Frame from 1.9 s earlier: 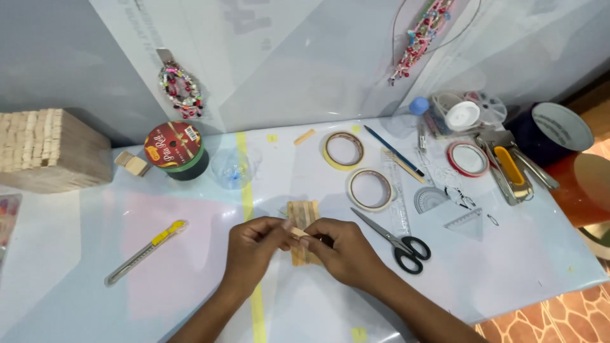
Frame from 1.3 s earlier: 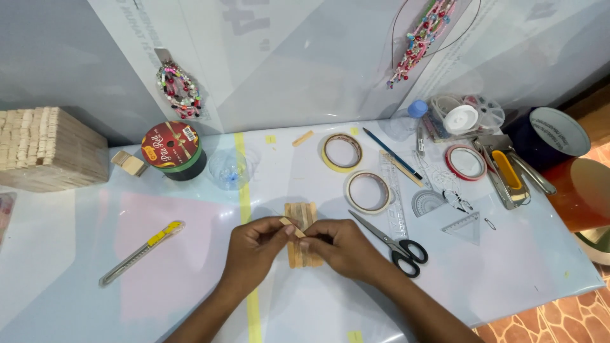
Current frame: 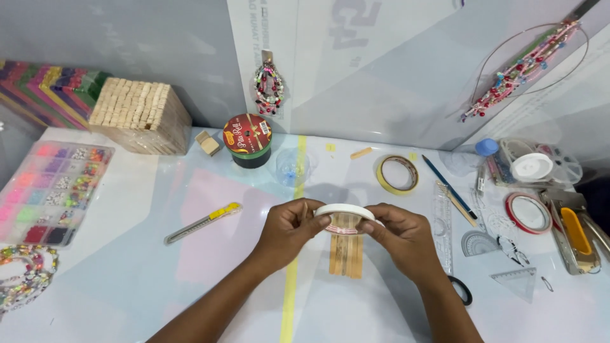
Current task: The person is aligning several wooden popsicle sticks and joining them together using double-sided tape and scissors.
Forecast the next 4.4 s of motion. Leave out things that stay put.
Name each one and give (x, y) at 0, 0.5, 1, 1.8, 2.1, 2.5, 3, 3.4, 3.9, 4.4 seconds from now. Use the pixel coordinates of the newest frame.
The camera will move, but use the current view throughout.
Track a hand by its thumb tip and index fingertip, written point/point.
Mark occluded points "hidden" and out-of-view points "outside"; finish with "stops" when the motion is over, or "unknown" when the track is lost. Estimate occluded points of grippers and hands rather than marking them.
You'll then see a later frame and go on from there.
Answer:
white double-sided tape roll: (344, 217) (354, 228) (352, 223) (361, 228) (364, 228) (363, 235) (379, 204) (372, 208) (360, 221) (359, 221)
left hand: (327, 219)/(328, 211) (337, 230)/(339, 222) (339, 234)/(340, 215) (330, 226)/(333, 222) (334, 229)/(338, 224) (334, 230)/(337, 217) (317, 235)/(321, 240) (332, 225)/(331, 203) (337, 228)/(343, 222) (339, 226)/(343, 215)
right hand: (363, 225)/(356, 213) (359, 238)/(358, 221) (367, 225)/(359, 213) (369, 222)/(358, 213) (369, 221)/(360, 212) (374, 217)/(361, 210) (394, 214)/(389, 200) (385, 227)/(385, 211) (369, 231)/(362, 219) (365, 232)/(359, 217)

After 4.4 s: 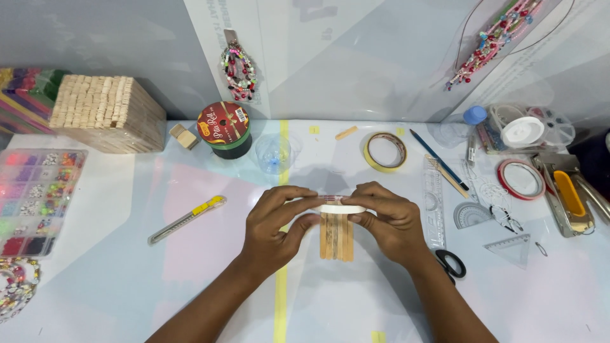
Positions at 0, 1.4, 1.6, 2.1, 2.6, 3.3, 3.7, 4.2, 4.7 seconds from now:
white double-sided tape roll: (338, 205) (345, 190) (345, 191) (346, 194) stops
right hand: (349, 215)/(341, 200) (329, 215)/(328, 212) (329, 214)/(327, 212) (328, 218)/(327, 216) (332, 218)/(334, 212) (324, 217)/(327, 215) stops

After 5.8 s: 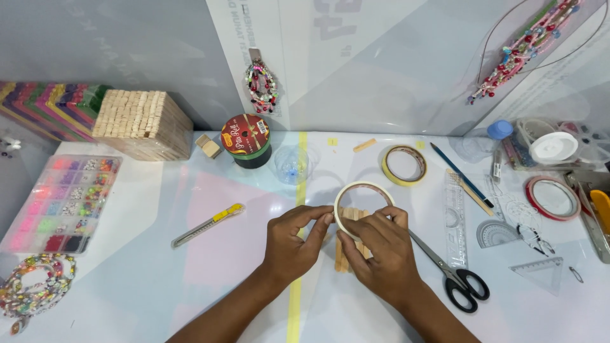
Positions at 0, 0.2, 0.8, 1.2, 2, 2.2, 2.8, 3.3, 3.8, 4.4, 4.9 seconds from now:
white double-sided tape roll: (364, 210) (365, 209) (363, 208) (366, 210) (363, 212) (363, 212) (364, 210) (365, 206) (356, 209) (366, 226) (356, 199)
left hand: (328, 217)/(333, 209) (332, 217)/(334, 209) (328, 215)/(332, 205) (334, 221)/(336, 210) (335, 220)/(335, 208) (334, 218)/(335, 210) (331, 218)/(336, 206) (329, 218)/(331, 213) (322, 226)/(321, 228) (342, 234)/(353, 222) (348, 237)/(351, 227)
right hand: (340, 230)/(342, 224) (341, 229)/(342, 224) (341, 230)/(342, 221) (345, 232)/(347, 225) (346, 233)/(346, 226) (344, 233)/(346, 227) (343, 231)/(345, 225) (341, 226)/(344, 224) (345, 235)/(345, 221) (392, 206)/(372, 209) (354, 223)/(352, 217)

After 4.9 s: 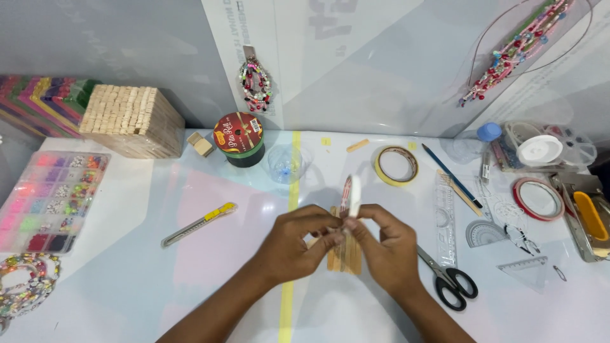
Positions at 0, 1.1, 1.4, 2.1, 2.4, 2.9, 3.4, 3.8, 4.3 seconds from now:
white double-sided tape roll: (350, 198) (382, 184) (376, 171) (367, 152) (372, 171) (367, 171) (364, 191) (369, 191) (372, 198)
short wooden popsicle stick piece: hidden (312, 250) (319, 236) (335, 198) (343, 180) (338, 200) (341, 204) (343, 197) (342, 181)
left hand: (342, 237)/(345, 227) (275, 249)/(293, 251) (322, 201)/(325, 200) (343, 157)/(337, 151) (338, 173)/(337, 164) (337, 179)/(337, 168) (338, 182)/(340, 181) (343, 184)/(344, 176) (336, 182)/(332, 164)
right hand: (347, 222)/(346, 217) (378, 197)/(382, 196) (354, 186)/(367, 169) (351, 165)/(362, 152) (353, 180)/(362, 167) (352, 192)/(351, 176) (356, 189)/(357, 171) (358, 187)/(359, 186) (360, 192)/(359, 197)

